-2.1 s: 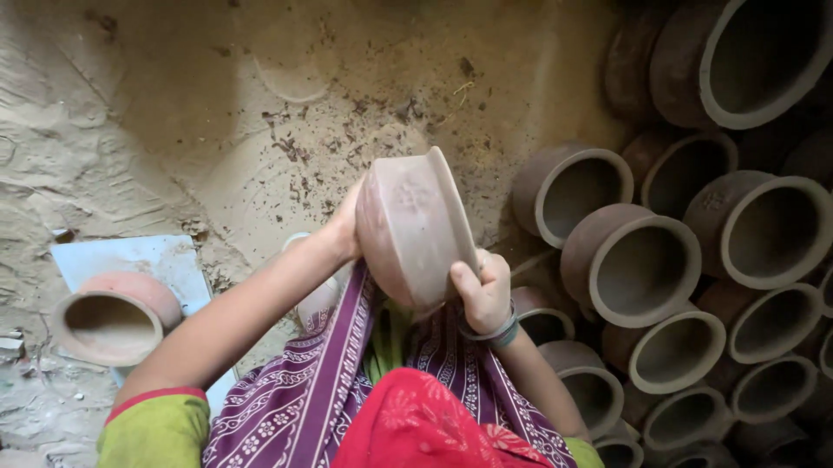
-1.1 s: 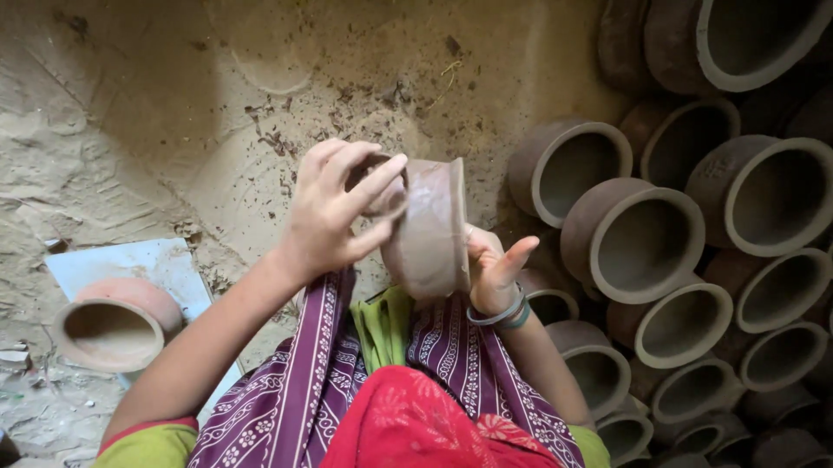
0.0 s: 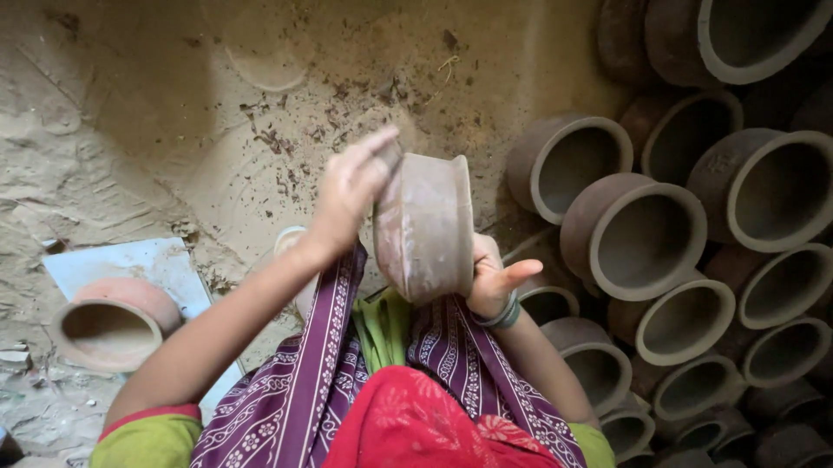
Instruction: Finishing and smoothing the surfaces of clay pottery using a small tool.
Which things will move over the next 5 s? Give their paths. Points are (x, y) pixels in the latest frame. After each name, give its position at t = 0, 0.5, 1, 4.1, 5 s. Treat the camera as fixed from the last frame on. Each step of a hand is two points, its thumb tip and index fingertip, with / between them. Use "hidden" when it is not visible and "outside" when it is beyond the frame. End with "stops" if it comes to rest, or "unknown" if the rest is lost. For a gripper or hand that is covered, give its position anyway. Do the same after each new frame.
brown clay pot with embossed motif: (424, 227) (439, 225) (431, 223) (499, 401) hidden
metal ring scraper: (387, 159) (418, 206) (371, 159) hidden (309, 137)
left hand: (382, 174)/(384, 125) (430, 228)/(421, 162) (387, 183)/(382, 142) (476, 210)/(504, 174) (324, 156)/(310, 119)
right hand: (544, 272)/(442, 266) (537, 242)/(437, 223) (505, 209)/(458, 189) (449, 359)/(454, 361) (400, 243)/(412, 229)

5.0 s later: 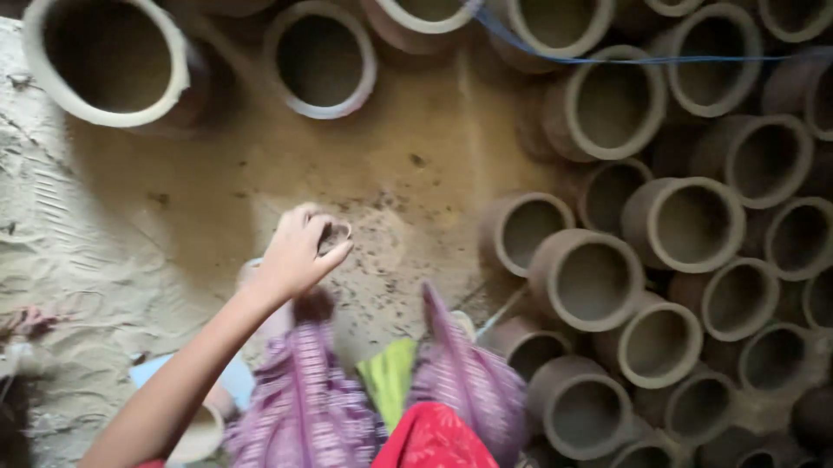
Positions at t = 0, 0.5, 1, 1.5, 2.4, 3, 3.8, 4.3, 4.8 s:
metal ring scraper: (333, 237) (327, 149) (367, 173) (434, 250) (303, 197) (375, 212) (362, 241) (368, 257) (364, 256)
pink clay pot: (198, 426) hidden hidden hidden (171, 428) (43, 382) (91, 353) (78, 334) (88, 342)
left hand: (345, 247)/(332, 224) (339, 163)/(319, 129) (365, 176)/(364, 140) (441, 269)/(443, 235) (157, 431)/(145, 405) (82, 403)/(57, 393) (69, 329)/(58, 329) (67, 279)/(68, 284) (362, 278)/(373, 233)
right hand: (446, 308)/(455, 293) (412, 324)/(419, 312) (383, 312)/(386, 305) (402, 303)/(405, 276) (293, 215)/(287, 179) (361, 223)/(361, 195) (347, 252)/(348, 224) (358, 255)/(360, 235) (378, 241)/(377, 222)

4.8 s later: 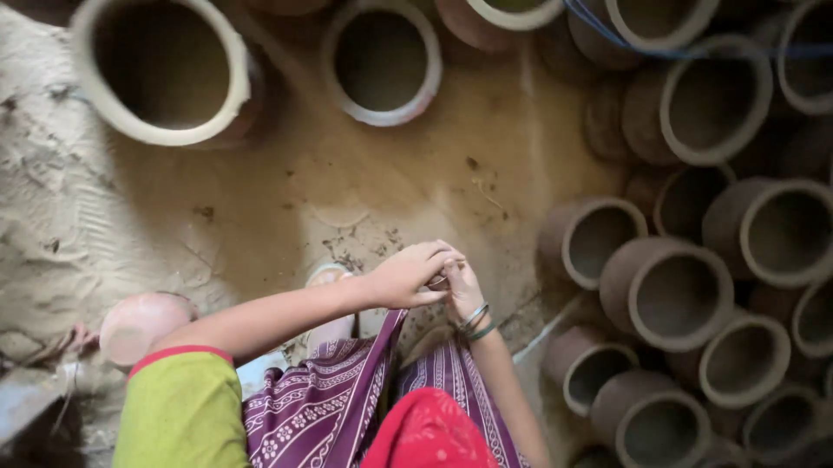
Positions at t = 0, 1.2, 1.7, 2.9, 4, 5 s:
metal ring scraper: (440, 278) hidden (417, 310) hidden (393, 224) (380, 243)
pinkish-brown clay pot with seam: (381, 62) (432, 199) (421, 252) (401, 271) (406, 255) (423, 254)
left hand: (445, 301)/(461, 257) (466, 208)/(447, 214) (421, 338)/(427, 308) (475, 285)/(479, 274) (400, 222)/(409, 205) (451, 196)/(454, 190)
right hand: (452, 264)/(444, 244) (459, 278)/(466, 256) (427, 301)/(430, 292) (373, 302)/(376, 301) (384, 288)/(387, 283) (471, 292)/(470, 281)

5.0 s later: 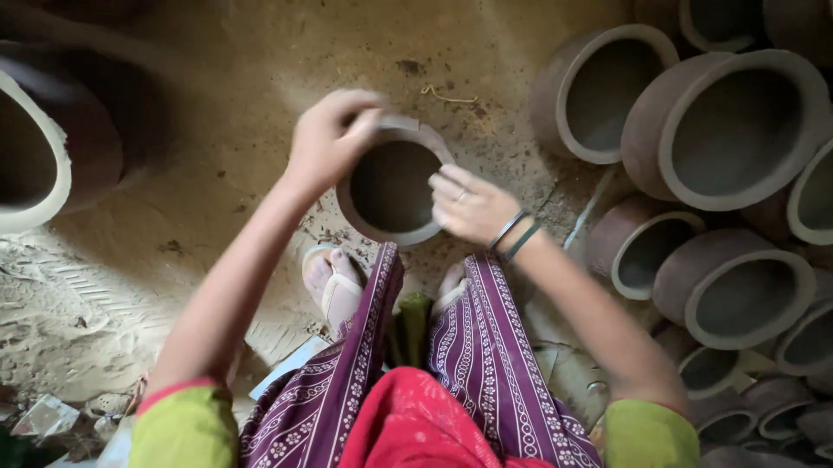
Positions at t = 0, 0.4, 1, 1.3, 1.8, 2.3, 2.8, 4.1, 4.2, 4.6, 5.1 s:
metal ring scraper: (326, 199) (326, 207) (339, 190) (346, 180) (359, 162) hidden hidden (449, 246) (438, 250) (439, 253) (383, 218)
pinkish-brown clay pot with seam: (394, 182) (397, 182) (388, 181) (401, 188) (405, 192) (397, 189) (399, 212) (431, 204) (441, 207) (462, 210) (454, 225)
left hand: (372, 114)/(376, 103) (331, 198)/(324, 173) (449, 247)/(447, 238) (451, 156)/(454, 142) (366, 156)/(376, 126) (467, 260)/(457, 255) (341, 158)/(373, 147) (469, 268)/(475, 217) (457, 272)/(464, 223) (445, 278)/(452, 211) (402, 250)/(377, 193)
right hand: (448, 215)/(441, 204) (375, 230)/(378, 232) (369, 242)/(373, 242) (410, 238)/(412, 239) (381, 245)/(382, 238) (379, 244)/(389, 242) (443, 241)/(445, 245) (509, 216)/(451, 223) (509, 218)/(455, 222) (543, 201)/(488, 195) (516, 206)/(467, 206)

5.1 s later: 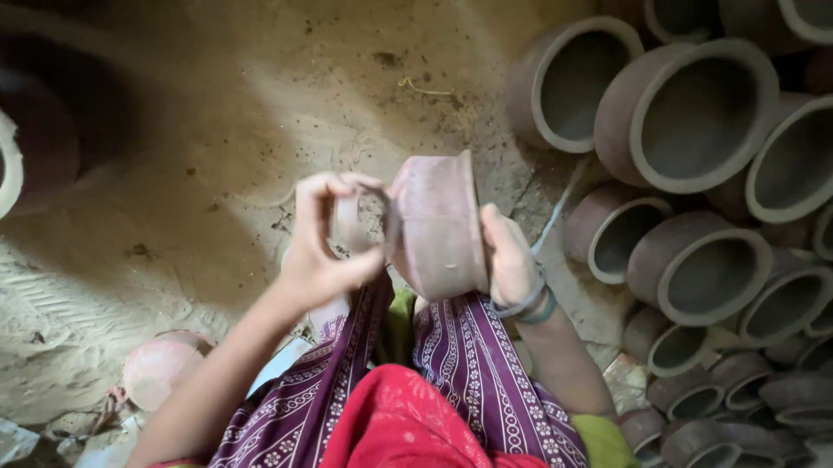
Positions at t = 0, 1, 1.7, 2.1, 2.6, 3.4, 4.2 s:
metal ring scraper: (363, 221) (417, 279) (322, 182) (303, 159) (361, 277) (379, 285) (401, 284)
pinkish-brown clay pot with seam: (436, 225) (416, 218) (405, 235) (387, 241) (422, 232) (423, 233) (407, 231)
left hand: (384, 253)/(356, 196) (431, 299)/(428, 249) (339, 190)/(341, 166) (324, 172)/(337, 149) (386, 295)/(375, 236) (403, 303)/(395, 248) (430, 296)/(406, 246)
right hand: (497, 204)/(448, 204) (460, 210)/(419, 214) (464, 234)/(426, 239) (429, 303)/(410, 274) (518, 274)/(428, 244) (521, 298)/(432, 254) (477, 327)/(421, 279)

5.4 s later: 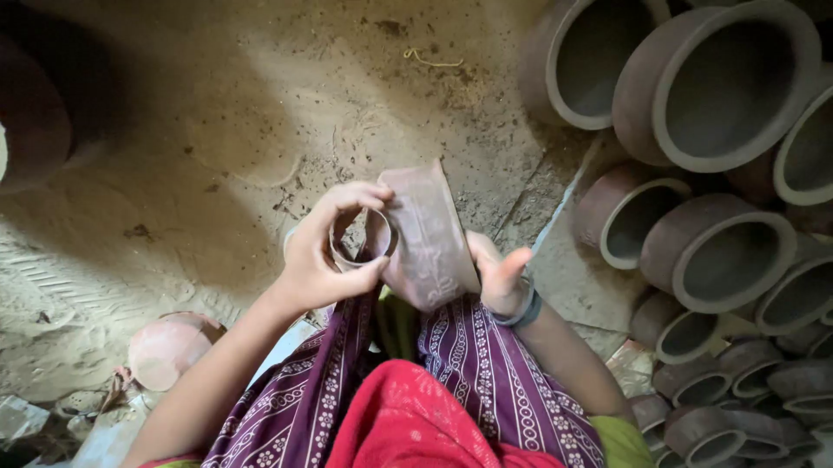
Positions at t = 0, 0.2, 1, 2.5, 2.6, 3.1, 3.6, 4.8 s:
metal ring scraper: (362, 239) (362, 246) (405, 253) (367, 231) (318, 187) (373, 269) (346, 215) (427, 176)
pinkish-brown clay pot with seam: (427, 235) (427, 239) (418, 227) (427, 232) (430, 241) (418, 230) (422, 228) (408, 214)
left hand: (375, 256)/(371, 198) (378, 272)/(384, 216) (425, 274)/(416, 216) (405, 255)/(396, 203) (342, 209)/(335, 162) (394, 285)/(388, 235) (361, 247)/(336, 169) (443, 180)/(416, 148)
right hand: (535, 258)/(417, 231) (540, 268)/(425, 235) (509, 294)/(408, 245) (527, 300)/(424, 248) (556, 331)/(447, 243) (528, 257)/(420, 243) (485, 217)/(430, 185) (461, 190)/(423, 176)

